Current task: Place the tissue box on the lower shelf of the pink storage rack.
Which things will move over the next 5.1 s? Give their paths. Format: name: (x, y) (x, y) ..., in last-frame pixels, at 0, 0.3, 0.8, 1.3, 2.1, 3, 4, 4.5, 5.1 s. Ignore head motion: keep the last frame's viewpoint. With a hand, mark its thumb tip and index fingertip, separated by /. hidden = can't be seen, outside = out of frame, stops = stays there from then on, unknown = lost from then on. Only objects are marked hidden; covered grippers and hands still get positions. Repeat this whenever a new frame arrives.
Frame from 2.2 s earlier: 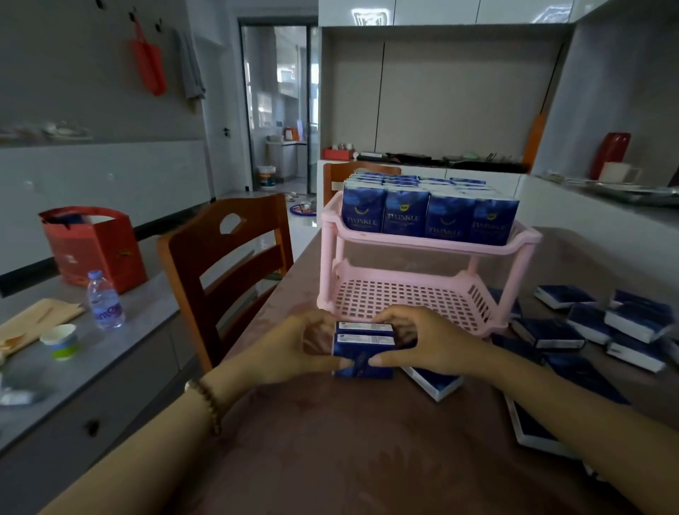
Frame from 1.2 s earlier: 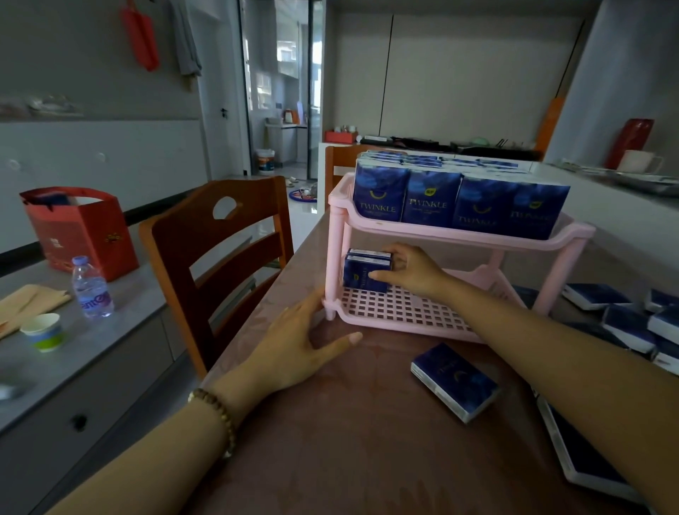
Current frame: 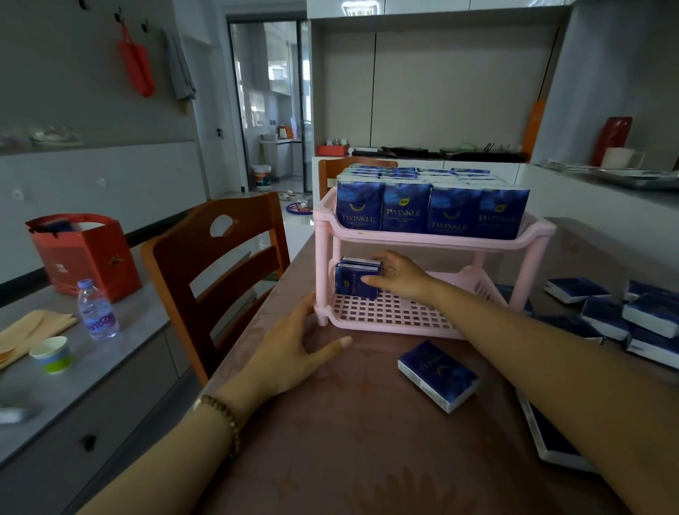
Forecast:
blue tissue pack: (356, 280) (357, 282) (356, 300) (356, 300) (356, 300) (356, 300) (363, 282) (363, 283) (356, 283)
blue tissue pack: (437, 375) (437, 375) (437, 375) (439, 376) (445, 378) (341, 327) stops
blue tissue pack: (552, 435) (552, 435) (552, 435) (552, 435) (532, 397) (341, 356) stops
left hand: (350, 339)/(325, 286) (351, 340)/(325, 288) (347, 328)/(317, 292) (453, 366)/(433, 349) (447, 367)/(448, 353) (338, 353)/(337, 322) (332, 342)/(329, 317) stops
right hand: (364, 279)/(370, 260) (359, 288)/(369, 257) (392, 296)/(396, 260) (528, 361)/(513, 340) (536, 427)/(537, 382) (385, 307)/(378, 298) (375, 277)/(379, 268) (373, 282)/(384, 267) (370, 281)/(386, 264)

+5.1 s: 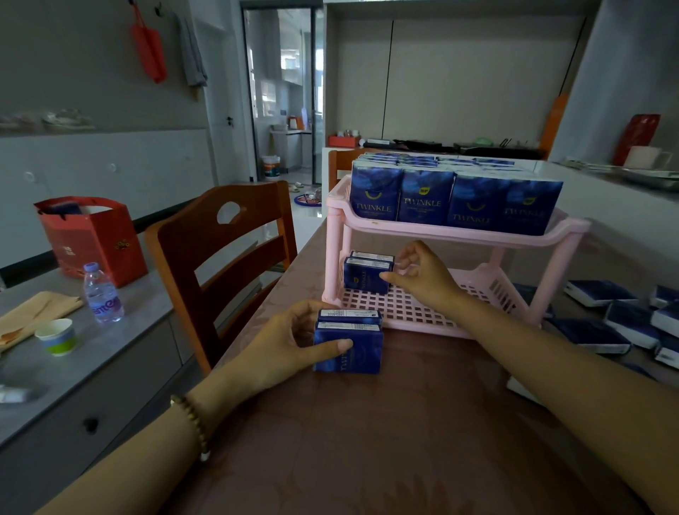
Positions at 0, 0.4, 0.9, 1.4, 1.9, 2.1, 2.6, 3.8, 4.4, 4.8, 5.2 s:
blue tissue pack: (366, 276) (367, 277) (379, 275) (373, 277) (372, 280) (372, 281) (371, 273) (377, 260) (373, 263) stops
blue tissue pack: (348, 317) (348, 317) (347, 316) (348, 316) (348, 316) (349, 315) (348, 315) (388, 268) (385, 270) (375, 269) (375, 273)
blue tissue pack: (348, 349) (348, 350) (346, 347) (346, 347) (346, 346) (347, 347) (347, 346) (386, 293) (379, 292) (370, 292) (368, 293)
left hand: (341, 341)/(338, 310) (342, 344)/(339, 311) (341, 342)/(337, 311) (341, 342)/(336, 311) (341, 340)/(336, 311) (340, 341)/(335, 309) (341, 341)/(338, 310) (377, 284)/(367, 258) (369, 293)/(351, 264) (366, 304)/(340, 266) (358, 301)/(343, 271)
right hand: (381, 275)/(398, 258) (378, 278)/(386, 263) (393, 270)/(398, 264) (385, 277)/(404, 261) (385, 283)/(397, 260) (382, 285)/(392, 262) (384, 271)/(397, 259) (405, 269)/(391, 260) (386, 296)/(393, 264) (374, 302)/(394, 242) (371, 308)/(381, 258)

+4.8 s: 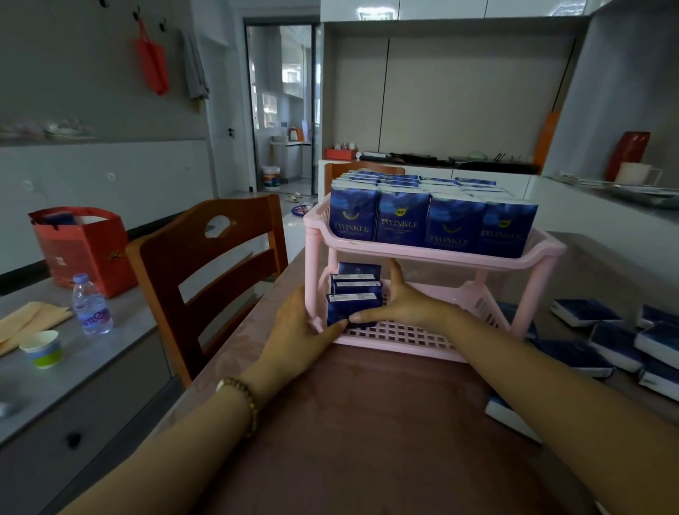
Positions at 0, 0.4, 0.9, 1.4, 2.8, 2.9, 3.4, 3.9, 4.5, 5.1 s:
blue tissue pack: (515, 417) (515, 417) (515, 417) (515, 417) (515, 417) (515, 417) (575, 435) (461, 432) (419, 351) (359, 292)
blue tissue pack: hidden hidden hidden hidden outside outside outside (555, 458) (418, 389) (359, 318)
left hand: (347, 323)/(322, 284) (339, 319)/(326, 289) (335, 320)/(324, 290) (335, 319)/(324, 289) (487, 402)/(448, 328) (517, 407)/(476, 346) (564, 444)/(544, 401) (443, 397)/(464, 393) (393, 374)/(374, 319) (344, 361)/(311, 292)
right hand: (356, 321)/(378, 259) (353, 326)/(366, 275) (354, 318)/(369, 266) (350, 317)/(369, 263) (584, 415)/(557, 371) (635, 449)/(590, 401) outside/(637, 495) (572, 463)/(558, 418) (425, 393)/(422, 343) (363, 320)/(367, 285)

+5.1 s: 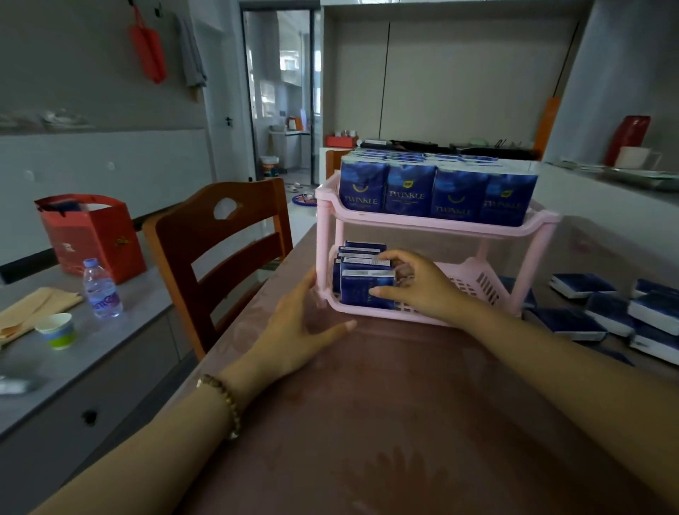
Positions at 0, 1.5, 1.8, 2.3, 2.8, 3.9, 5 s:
blue tissue pack: (367, 264) (356, 274) stops
blue tissue pack: outside outside outside outside outside (508, 366) (500, 311)
blue tissue pack: (640, 392) (640, 392) (640, 392) (640, 392) (640, 392) (610, 381) (535, 336)
left hand: (355, 324)/(321, 265) (356, 327)/(325, 263) (359, 327)/(327, 264) (359, 327)/(319, 262) (505, 381)/(456, 282) (525, 353)/(518, 348) (517, 327)/(507, 319)
right hand: (371, 290)/(374, 259) (348, 256)/(358, 245) (356, 230)/(375, 239) (374, 238)/(383, 237) (573, 326)/(533, 317) (601, 375)/(613, 386) (538, 339)/(524, 315)

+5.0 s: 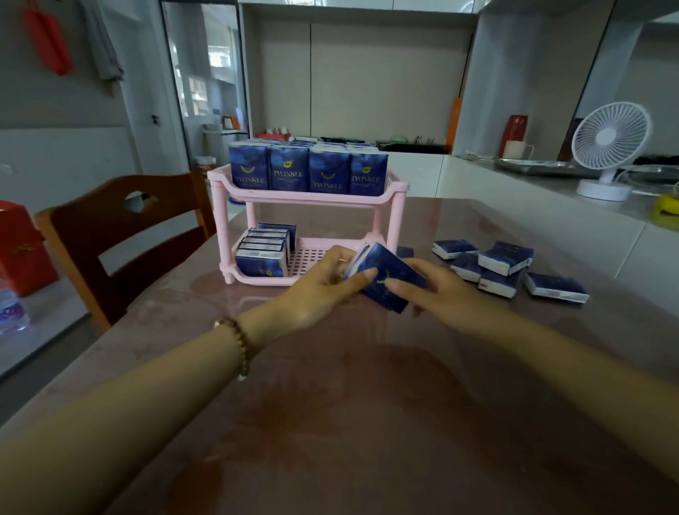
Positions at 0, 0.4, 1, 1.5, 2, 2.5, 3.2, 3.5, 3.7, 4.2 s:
blue tissue pack: (363, 262) (330, 238) (314, 228) hidden hidden hidden hidden hidden hidden (315, 230)
blue tissue pack: (388, 278) (325, 255) (318, 244) stops
left hand: (371, 272)/(366, 268) (286, 268)/(278, 237) (286, 269)/(276, 244) (287, 269)/(276, 248) (287, 269)/(275, 245) (286, 268)/(276, 245) (288, 267)/(280, 243) (286, 267)/(284, 242) (286, 266)/(282, 242) (350, 281)/(351, 257)
right hand: (386, 279)/(381, 264) (323, 256)/(333, 234) (312, 244)/(316, 223) (293, 228)/(290, 214) (280, 231)/(280, 230) (284, 226)/(285, 221) (271, 226)/(271, 230) (274, 218)/(274, 225) (276, 219)/(275, 223) (393, 276)/(374, 245)

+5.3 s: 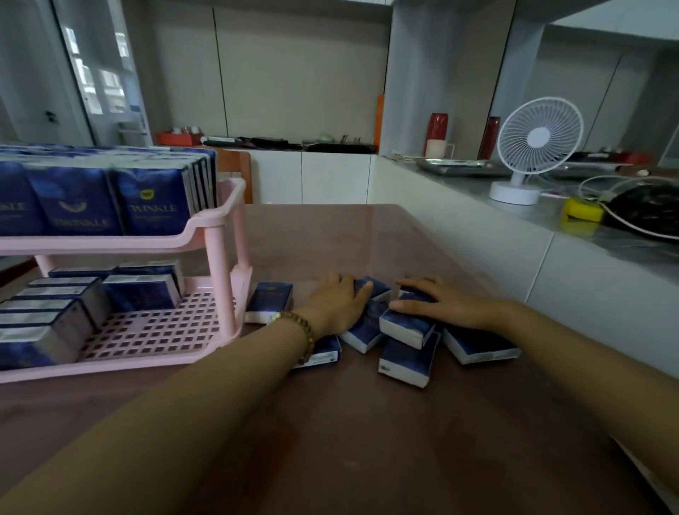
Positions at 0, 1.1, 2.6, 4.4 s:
blue tissue pack: (319, 351) outside outside hidden
blue tissue pack: (371, 290) (92, 512) (22, 322) outside
blue tissue pack: (410, 320) outside (27, 365) outside
blue tissue pack: (364, 328) outside outside outside
blue tissue pack: (408, 359) outside outside outside
blue tissue pack: (481, 343) outside hidden outside
blue tissue pack: hidden (183, 436) (226, 406) (226, 406)
left hand: (370, 284)/(353, 289) (115, 500)/(164, 451) (2, 324)/(38, 278) unknown
right hand: (394, 304)/(393, 279) outside/(163, 454) (80, 352)/(96, 309) outside

